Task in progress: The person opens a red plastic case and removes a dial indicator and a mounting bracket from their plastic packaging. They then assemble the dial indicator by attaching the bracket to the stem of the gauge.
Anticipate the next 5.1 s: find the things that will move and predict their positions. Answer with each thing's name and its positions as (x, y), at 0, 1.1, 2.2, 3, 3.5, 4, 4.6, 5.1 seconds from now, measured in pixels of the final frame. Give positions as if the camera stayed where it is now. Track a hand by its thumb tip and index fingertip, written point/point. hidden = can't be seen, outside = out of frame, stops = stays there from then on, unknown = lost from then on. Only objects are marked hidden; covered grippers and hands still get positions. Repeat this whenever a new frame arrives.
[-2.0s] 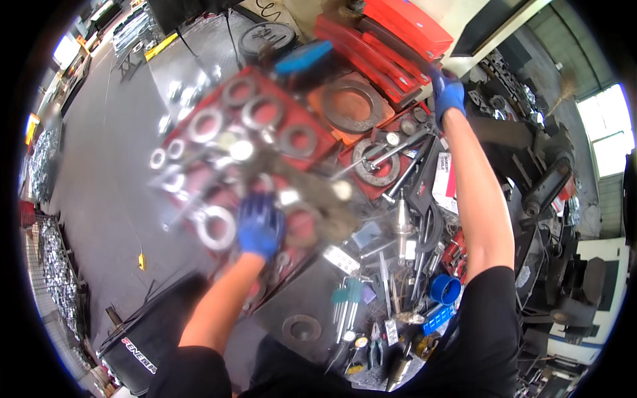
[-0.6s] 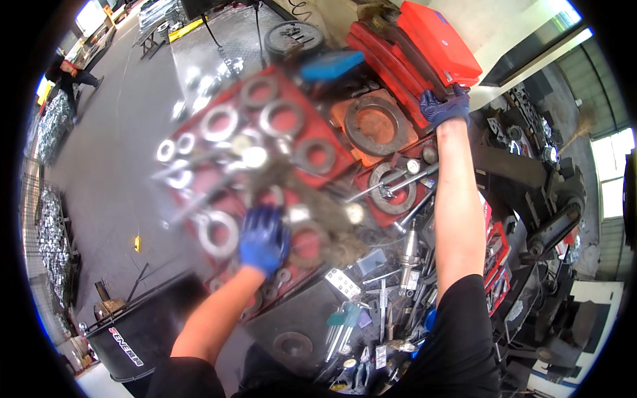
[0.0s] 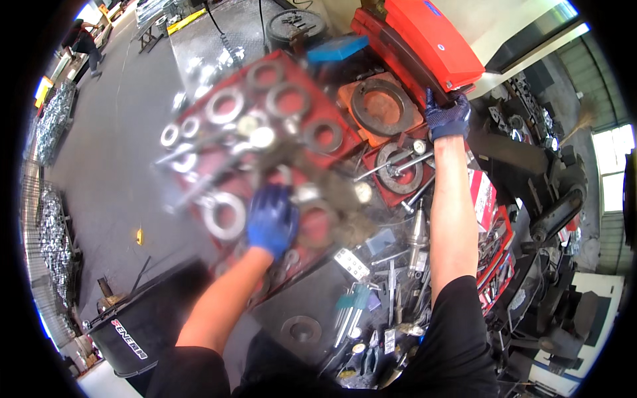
red plastic case with purple label: (435, 42) (273, 282) (281, 273) (280, 296) (284, 304) (292, 286) (286, 272) (285, 279)
red plastic case with white label: (421, 53) (275, 312) hidden hidden hidden (247, 325) stops
left hand: (293, 208)/(287, 186) (229, 300)/(222, 279) (273, 286)/(275, 244) (277, 313)/(280, 247) (272, 321)/(286, 269) (287, 313)/(255, 265) (287, 292)/(279, 250) unknown
right hand: (454, 88)/(447, 78) (350, 283)/(343, 280) (298, 283)/(294, 287) (330, 286)/(319, 284) (328, 297)/(320, 289) (274, 346)/(274, 343) (314, 258)/(323, 258) (315, 266)/(329, 263)

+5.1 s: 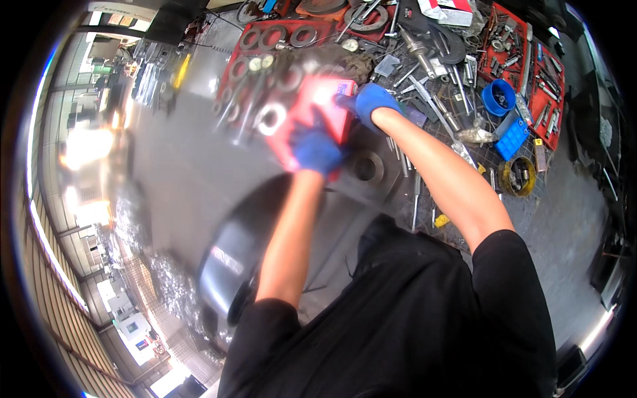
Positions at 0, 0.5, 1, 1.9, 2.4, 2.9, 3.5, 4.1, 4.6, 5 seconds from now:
red plastic case with purple label: (320, 121) (323, 123) (324, 120) (323, 119) (306, 126) (306, 123) (308, 127) (308, 127) (309, 126) (334, 135)
small white paper card: hidden hidden hidden hidden (326, 123) (329, 117) (260, 127) (257, 82) (262, 103) (262, 103)
dial indicator in plastic bag: hidden hidden hidden hidden (330, 97) (330, 97) (330, 97) (330, 97) (327, 98) (356, 104)
right hand: (336, 99)/(358, 103) (335, 96)/(344, 102) (328, 170)/(337, 161) (327, 168)/(338, 157) (342, 156)/(347, 159) (346, 163)/(348, 161) (351, 167)/(355, 160) (356, 160)/(363, 156) (351, 158)/(352, 156) (387, 172)/(384, 167)

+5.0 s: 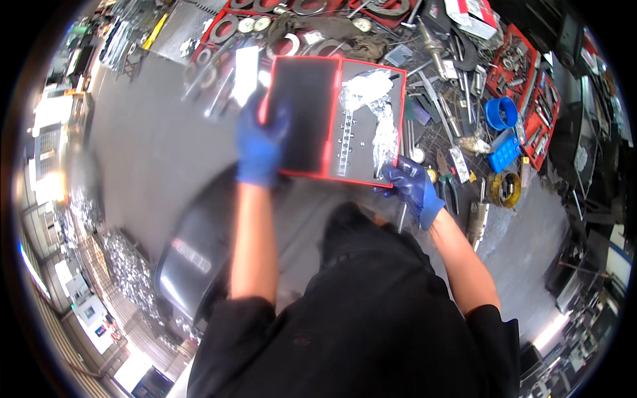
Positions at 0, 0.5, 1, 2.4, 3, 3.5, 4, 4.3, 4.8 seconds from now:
red plastic case with purple label: (333, 119) (397, 172) (443, 178) (408, 138) (373, 128) (362, 129) (366, 133) stops
red plastic case with white label: (268, 116) (268, 116) (268, 116) (316, 96) (308, 73) (311, 67) (299, 84) stops
dial indicator in plastic bag: (366, 90) (433, 140) (478, 168) (446, 127) (408, 121) (398, 136) (404, 138) stops
left hand: (282, 106)/(262, 90) (339, 142)/(343, 130) (378, 171)/(381, 161) (309, 137)/(293, 78) (316, 92)/(293, 62) (301, 81)/(293, 67) (388, 205)/(390, 189) (381, 195)/(384, 198) (378, 202)/(375, 208)
right hand: (387, 169)/(381, 163) (452, 224)/(446, 212) (462, 235)/(457, 225) (435, 201)/(432, 189) (393, 191)/(390, 182) (358, 197)/(358, 201) (404, 209)/(392, 209) (401, 219)/(385, 205) (399, 235)/(382, 219)

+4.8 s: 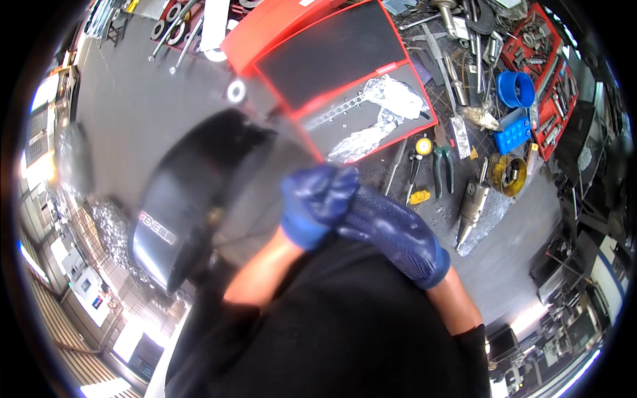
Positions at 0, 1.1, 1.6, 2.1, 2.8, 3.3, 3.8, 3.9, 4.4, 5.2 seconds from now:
left hand: (353, 176)/(350, 183) (413, 171)/(408, 184) (424, 179)/(415, 178) (488, 243)/(504, 213) (492, 230)/(503, 193) (490, 231)/(506, 199) (498, 270)/(518, 217) (499, 272)/(520, 224) (425, 243)/(439, 226) (356, 151)/(357, 129)
right hand: (378, 220)/(359, 196) (435, 256)/(432, 233) (485, 267)/(477, 243) (507, 224)/(500, 207) (508, 204)/(504, 193) (521, 204)/(520, 180) (546, 194)/(528, 185) (554, 202)/(538, 190) (582, 191)/(572, 193) (486, 135)/(488, 130)

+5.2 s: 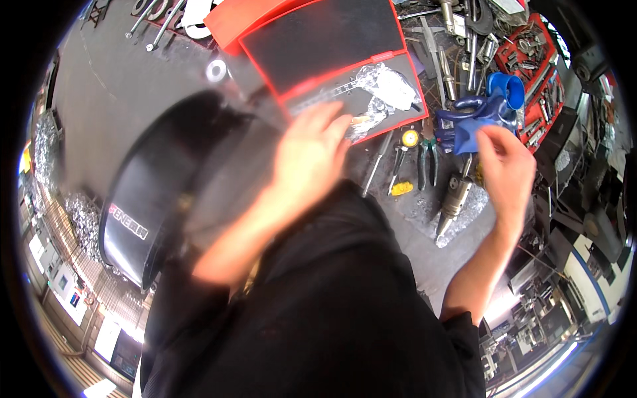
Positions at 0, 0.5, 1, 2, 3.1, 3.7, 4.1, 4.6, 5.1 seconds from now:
red plastic case with purple label: (340, 72) (340, 72) (340, 72) (340, 72) (344, 74) (351, 87) (363, 106) (348, 104) (332, 98)
red plastic case with white label: (251, 14) (251, 14) (251, 14) (251, 14) (251, 14) (251, 14) (251, 14) outside outside
left hand: (344, 139)/(347, 116) (365, 118)/(371, 89) (387, 134)/(390, 97) (371, 191)/(380, 177) (273, 76)/(251, 56) (273, 98)/(266, 76) (272, 137)/(290, 116) (278, 37)/outside (268, 26)/outside
right hand: (479, 133)/(480, 128) (394, 100)/(406, 81) (395, 96)/(391, 78) (425, 397)/(466, 373) (405, 380)/outside (470, 105)/(455, 105) (469, 89)/(424, 94) (405, 99)/(405, 90) (410, 97)/(420, 91)

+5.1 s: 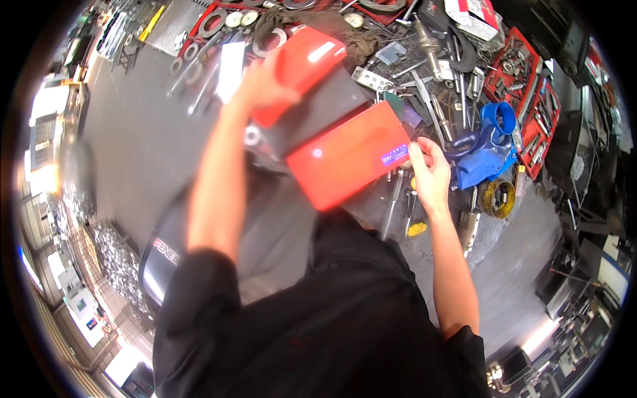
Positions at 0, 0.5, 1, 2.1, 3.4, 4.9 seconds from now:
red plastic case with purple label: (349, 155) (396, 120) stops
red plastic case with white label: (297, 72) (351, 147) (345, 153) (323, 135) stops
folded white paper sheet: hidden hidden hidden (348, 156) (407, 199) (431, 216)
left hand: (291, 97)/(277, 48) (347, 195)/(333, 131) (346, 194)/(340, 137) (278, 120)/(260, 96) (334, 129)/(335, 116) (326, 210)/(319, 199)
right hand: (411, 146)/(421, 139) (388, 157)/(388, 163) (383, 153)/(385, 155) (366, 170)/(391, 139) (426, 206)/(421, 179) (433, 215)/(424, 205)

